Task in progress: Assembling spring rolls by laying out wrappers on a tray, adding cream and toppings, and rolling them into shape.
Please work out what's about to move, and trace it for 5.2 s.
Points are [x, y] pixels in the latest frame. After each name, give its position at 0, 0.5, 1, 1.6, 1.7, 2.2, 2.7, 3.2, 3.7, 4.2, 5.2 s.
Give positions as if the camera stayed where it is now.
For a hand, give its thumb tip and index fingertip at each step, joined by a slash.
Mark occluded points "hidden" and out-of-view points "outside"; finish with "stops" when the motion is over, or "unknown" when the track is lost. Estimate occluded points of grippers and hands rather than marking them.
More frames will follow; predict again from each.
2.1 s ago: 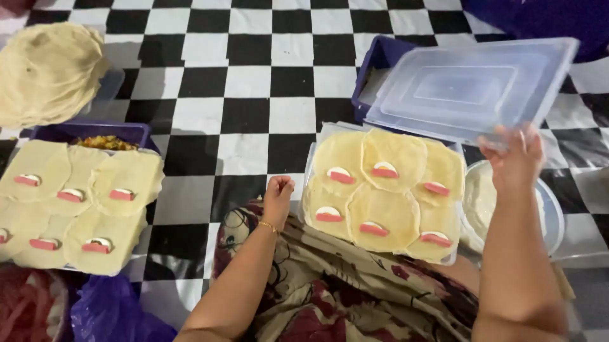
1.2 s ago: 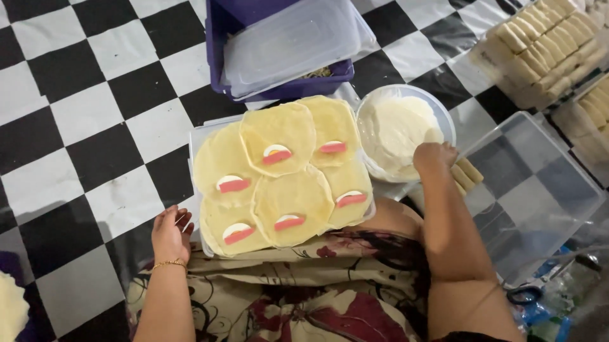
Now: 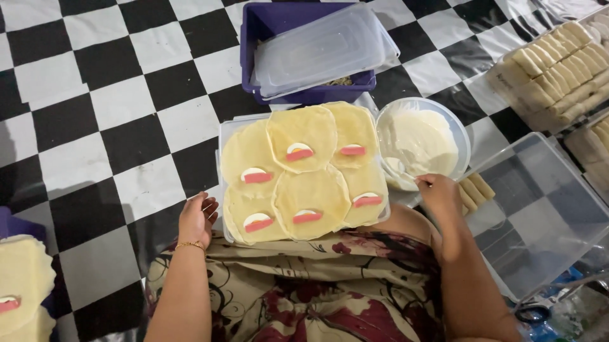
metal spoon: [402, 174] [359, 144] [323, 145] [403, 163] [400, 166] [407, 165] [413, 152] [408, 137] [399, 163] [396, 177] [406, 172]
right hand: [419, 182]/[419, 181] [376, 158]/[375, 153] [340, 158]/[337, 153] [411, 164]/[407, 167] [407, 167]/[405, 169] [420, 174]/[417, 173] [420, 161]/[421, 159] [419, 150]/[415, 148] [407, 162]/[407, 166] [413, 191]/[415, 186] [417, 174]/[416, 174]

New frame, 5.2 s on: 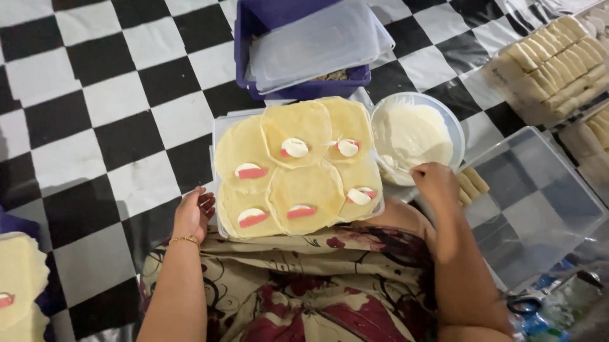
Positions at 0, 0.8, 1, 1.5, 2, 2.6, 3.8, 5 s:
metal spoon: [404, 170] [369, 191] [327, 213] [415, 168] [405, 171] [274, 166] [377, 172] [413, 179]
right hand: [416, 172]/[415, 172] [386, 203]/[383, 198] [346, 219]/[339, 219] [425, 165]/[423, 172] [419, 180]/[420, 178] [291, 171]/[287, 167] [395, 186]/[396, 181] [428, 184]/[427, 182]

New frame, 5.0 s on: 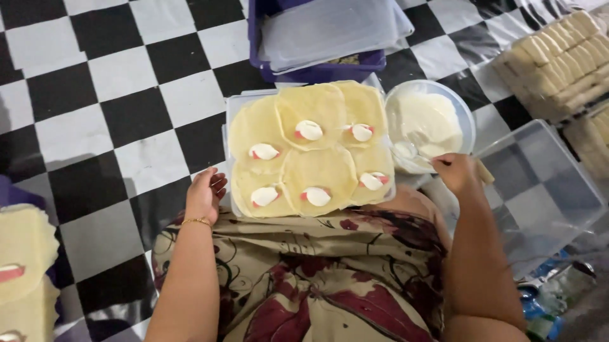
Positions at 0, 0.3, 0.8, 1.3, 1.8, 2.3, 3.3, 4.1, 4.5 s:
metal spoon: [422, 159] [409, 140] [390, 133] [407, 148] [408, 183] [345, 125] [293, 151] [417, 165] [418, 161]
left hand: [212, 168]/[213, 170] [211, 167]/[213, 170] [209, 168]/[213, 170] [210, 168]/[213, 170] [210, 168]/[212, 170] [210, 169]/[212, 171] [210, 171]/[214, 173] [217, 174]/[208, 167] [296, 151]/[295, 140]
right hand: [436, 163]/[435, 162] [426, 154]/[423, 150] [400, 144]/[400, 141] [417, 161]/[418, 159] [422, 197]/[421, 191] [359, 140]/[354, 134] [306, 159]/[302, 157] [431, 160]/[435, 160] [360, 124]/[363, 112]

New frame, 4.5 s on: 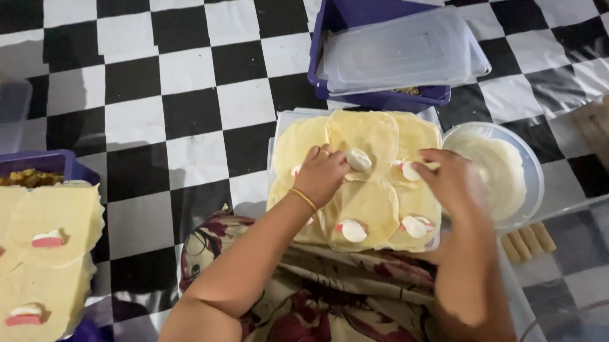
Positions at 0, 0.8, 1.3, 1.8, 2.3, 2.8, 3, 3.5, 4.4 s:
spring roll wrapper with filling: [362, 144] [362, 134] [360, 136] [373, 141] [372, 138] [371, 138] [366, 137] [361, 138] [362, 129]
left hand: [341, 181]/[343, 170] [342, 139]/[339, 143] [324, 147]/[324, 152] [354, 156]/[352, 155] [357, 169]/[357, 142] [364, 162]/[358, 143] [363, 164]/[359, 136] [352, 166]/[349, 141] [355, 131]/[353, 130]
right hand: [417, 168]/[422, 156] [362, 159]/[357, 144] [351, 165]/[345, 161] [397, 167]/[396, 167] [379, 156]/[378, 152] [387, 153]/[384, 148] [374, 154]/[370, 150] [374, 159]/[375, 137] [375, 139]/[375, 135]

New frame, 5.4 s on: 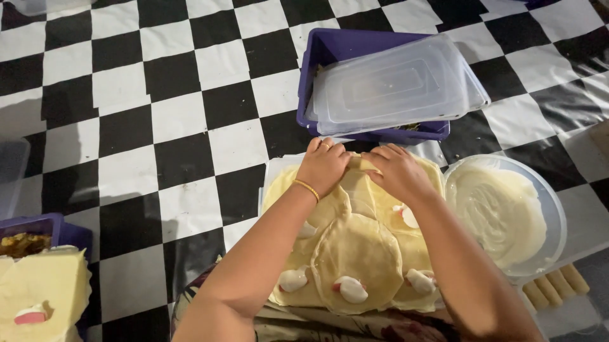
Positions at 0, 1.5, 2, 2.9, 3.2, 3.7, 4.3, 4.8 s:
spring roll wrapper with filling: [360, 163] [370, 234] [384, 284] [392, 286] [389, 282] [391, 282] [390, 286] [383, 287]
left hand: [349, 159]/[345, 159] [352, 207]/[375, 211] [341, 262]/[391, 244] [396, 306]/[386, 265] [384, 296]/[376, 259] [392, 296]/[379, 258] [370, 279]/[388, 262] [359, 275]/[391, 262]
right hand: [369, 174]/[366, 157] [388, 221]/[388, 197] outside/[395, 282] [396, 296]/[411, 292] [405, 298]/[418, 303] [405, 303]/[420, 310] [404, 299]/[420, 288] [393, 298]/[410, 290]

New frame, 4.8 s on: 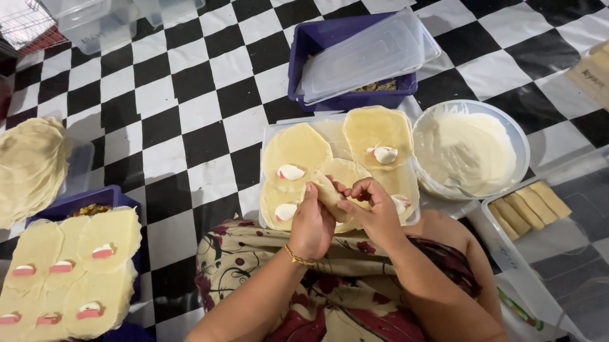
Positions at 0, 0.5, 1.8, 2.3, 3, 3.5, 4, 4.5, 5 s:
spring roll wrapper with filling: [330, 197] [332, 199] [589, 185] [558, 203] [539, 204] stops
spring roll wrapper with filling: [343, 172] [343, 172] hidden hidden hidden [316, 212] [321, 210] [313, 210] [313, 209]
right hand: [339, 203]/[352, 198] [338, 246]/[335, 182] [574, 197]/[591, 184] [550, 210]/[560, 200] [546, 170]/[549, 156] [332, 253]/[332, 244] [337, 222]/[336, 217] [309, 234]/[300, 227] [329, 238]/[316, 218]

